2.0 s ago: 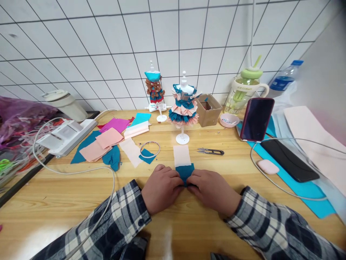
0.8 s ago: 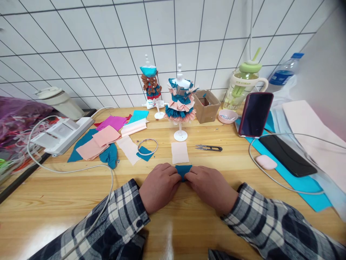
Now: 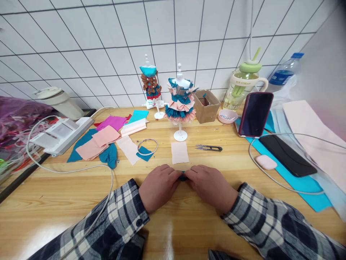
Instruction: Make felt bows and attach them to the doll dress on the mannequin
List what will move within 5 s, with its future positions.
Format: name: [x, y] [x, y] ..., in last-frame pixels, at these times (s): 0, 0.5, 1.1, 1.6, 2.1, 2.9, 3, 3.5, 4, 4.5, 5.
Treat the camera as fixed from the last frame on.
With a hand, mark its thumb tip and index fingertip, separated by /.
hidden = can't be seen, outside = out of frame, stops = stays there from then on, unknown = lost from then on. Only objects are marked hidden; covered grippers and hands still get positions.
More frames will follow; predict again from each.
teal felt piece: [183, 176] [183, 178] [181, 167] [180, 167] [180, 167] [180, 169] [180, 169] [180, 170] [180, 170] [180, 169] [177, 170]
pale pink felt piece: [180, 152] [180, 152] [179, 151] [178, 153] [179, 156] [180, 160] [179, 161] [179, 164] stops
left hand: [179, 181]/[180, 181] [179, 180]/[180, 180] [178, 168]/[178, 171] [178, 167]/[180, 167] [178, 168]/[180, 168] [178, 169]/[179, 171] [178, 169]/[179, 171] [178, 169]/[179, 171] [178, 169]/[178, 172] [177, 169]/[178, 171] [179, 172]/[182, 167]
right hand: [190, 179]/[190, 182] [189, 179]/[189, 181] [187, 166]/[183, 165] [187, 166]/[186, 169] [187, 166]/[186, 170] [185, 166]/[186, 170] [185, 167]/[186, 171] [185, 167]/[186, 171] [185, 168]/[185, 170] stops

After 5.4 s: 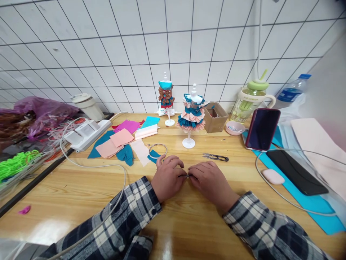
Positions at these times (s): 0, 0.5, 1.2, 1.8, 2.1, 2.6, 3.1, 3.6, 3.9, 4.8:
teal felt piece: [187, 176] [187, 172] [186, 160] [191, 165] [193, 165] [191, 164] [193, 164] [193, 169] [192, 167] [194, 166]
pale pink felt piece: [187, 170] [187, 168] [184, 158] [189, 161] [190, 160] [189, 160] [190, 162] [191, 164] [189, 167] [191, 163]
left hand: [185, 176]/[187, 178] [181, 172]/[180, 174] [181, 165]/[179, 168] [184, 168]/[183, 171] [186, 169]/[185, 171] [185, 168]/[184, 172] [188, 171]/[187, 175] [186, 171]/[186, 174] [189, 175]/[189, 178] [187, 172]/[188, 173]
right hand: [191, 176]/[189, 177] [212, 163]/[211, 162] [191, 168]/[187, 173] [188, 167]/[188, 170] [188, 167]/[188, 171] [187, 170]/[188, 174] [190, 167]/[189, 175] [187, 172]/[188, 177] [192, 168]/[194, 176] [189, 170]/[191, 174]

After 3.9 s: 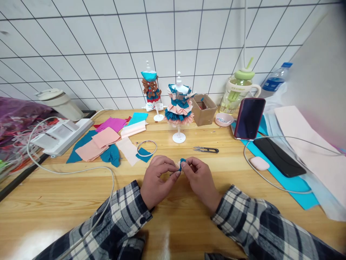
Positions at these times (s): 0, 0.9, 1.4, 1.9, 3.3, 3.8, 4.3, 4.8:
teal felt piece: [182, 163] [184, 161] [179, 169] [184, 194] [183, 192] [183, 189] [181, 174] [179, 159]
pale pink felt piece: [179, 163] [181, 159] [179, 162] [185, 186] [183, 184] [183, 184] [179, 169] [182, 170]
left hand: [179, 171]/[179, 174] [177, 168]/[178, 169] [172, 167]/[175, 167] [173, 184]/[183, 188] [172, 184]/[179, 186] [175, 181]/[177, 186] [176, 177]/[174, 180] [175, 164]/[175, 167]
right hand: [182, 164]/[184, 171] [179, 166]/[181, 170] [178, 172]/[177, 169] [184, 178]/[182, 180] [188, 175]/[179, 180] [185, 178]/[185, 181] [183, 176]/[186, 180] [184, 175]/[177, 169]

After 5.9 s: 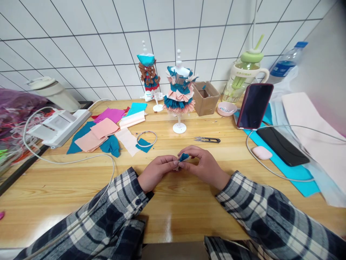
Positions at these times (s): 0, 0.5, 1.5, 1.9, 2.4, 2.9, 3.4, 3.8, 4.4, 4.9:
teal felt piece: [184, 157] [182, 151] [181, 163] [176, 160] [183, 158] [179, 152] [178, 146] [180, 147] [184, 153] [183, 151]
pale pink felt piece: [187, 160] [186, 156] [174, 171] [177, 162] [183, 160] [181, 154] [177, 149] [178, 149] stops
black thread snips: [208, 139] [208, 139] [208, 139] [208, 139] [208, 139] [204, 139] [190, 149] [185, 154] [188, 155] [188, 150]
left hand: [180, 163]/[182, 167] [180, 162]/[181, 164] [180, 166]/[176, 171] [178, 162]/[183, 148] [184, 163]/[187, 157] [181, 153]/[182, 154] [180, 147]/[180, 150] [182, 149]/[181, 152] [185, 154]/[184, 159] [183, 151]/[186, 154]
right hand: [179, 164]/[179, 160] [181, 161]/[183, 160] [185, 164]/[181, 161] [187, 159]/[184, 157] [189, 159]/[188, 160] [204, 141]/[202, 136] [193, 151]/[192, 152] [188, 155]/[186, 160] [186, 156]/[186, 160] [190, 151]/[189, 154]

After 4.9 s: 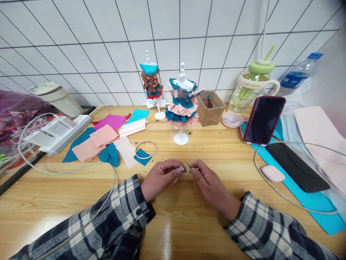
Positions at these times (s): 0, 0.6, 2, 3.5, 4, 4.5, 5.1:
pale pink felt piece: [182, 169] [186, 180] [185, 175] hidden [185, 168] [182, 164] [182, 167]
black thread snips: [190, 167] [198, 188] [201, 172] [189, 175] [187, 173] [186, 171] [187, 170]
right hand: [192, 169]/[191, 172] [188, 171]/[183, 177] [191, 172]/[191, 173] [190, 173]/[190, 183] [186, 175]/[185, 180] [187, 174]/[188, 184] [186, 173]/[188, 184]

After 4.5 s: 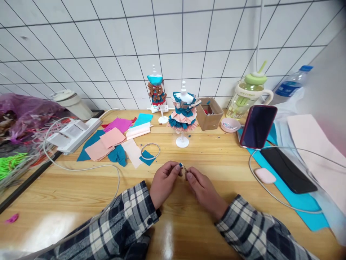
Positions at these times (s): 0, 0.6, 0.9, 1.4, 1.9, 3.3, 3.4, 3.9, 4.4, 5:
teal felt piece: [181, 168] [184, 170] [184, 171] [181, 170] [171, 167] [180, 170] stops
pale pink felt piece: [182, 165] [182, 167] [182, 168] [182, 170] [173, 166] [172, 172] [173, 172] [176, 175] [181, 175] hidden
black thread snips: [186, 171] [186, 170] [186, 171] [186, 172] [200, 164] [203, 163] [203, 164] [209, 169] [218, 175] [198, 164]
left hand: [181, 167]/[182, 171] [184, 170]/[184, 174] [183, 171]/[184, 175] [181, 169]/[181, 174] [169, 162]/[175, 160] [177, 173]/[174, 171] [177, 174]/[173, 172] [177, 168]/[179, 170] [180, 173]/[181, 174] [179, 172]/[179, 173]
right hand: [187, 174]/[188, 182] [186, 173]/[187, 182] [185, 173]/[185, 181] [185, 172]/[185, 180] [199, 165]/[197, 159] [206, 158]/[204, 156] [206, 158]/[205, 158] [189, 170]/[187, 170] [185, 174]/[182, 173] [201, 161]/[198, 160]

